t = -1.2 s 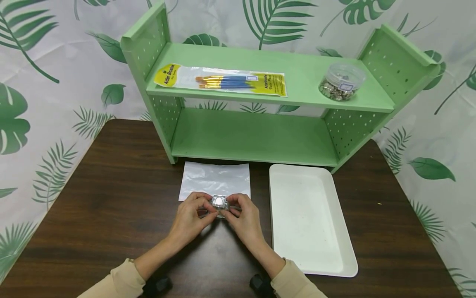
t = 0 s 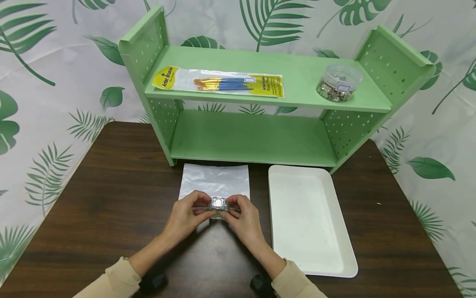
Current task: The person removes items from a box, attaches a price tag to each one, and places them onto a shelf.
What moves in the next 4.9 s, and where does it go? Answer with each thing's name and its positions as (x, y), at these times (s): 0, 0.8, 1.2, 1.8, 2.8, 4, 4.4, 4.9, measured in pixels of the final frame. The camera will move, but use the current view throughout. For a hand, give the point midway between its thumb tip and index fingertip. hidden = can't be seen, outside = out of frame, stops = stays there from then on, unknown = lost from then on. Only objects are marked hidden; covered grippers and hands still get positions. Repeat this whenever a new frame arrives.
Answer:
left hand: (214, 208) (213, 208) (188, 183) (156, 139) (159, 130) stops
right hand: (226, 208) (226, 208) (226, 208) (226, 209) (226, 209) (225, 216) (229, 213) (236, 202)

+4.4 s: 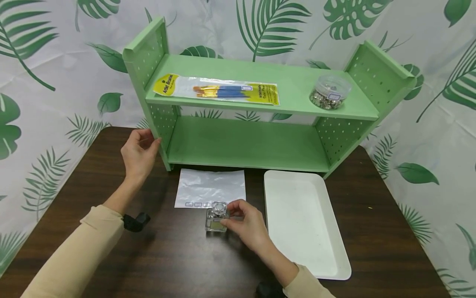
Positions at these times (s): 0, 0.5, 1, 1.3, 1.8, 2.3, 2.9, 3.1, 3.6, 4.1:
small clear glass perfume bottle: (216, 218) (223, 206) (241, 176) (245, 163) (245, 154) (244, 152) (244, 151) (243, 151) (243, 150) hidden
right hand: (226, 216) (233, 204) (251, 174) (255, 161) (252, 153) (252, 150) stops

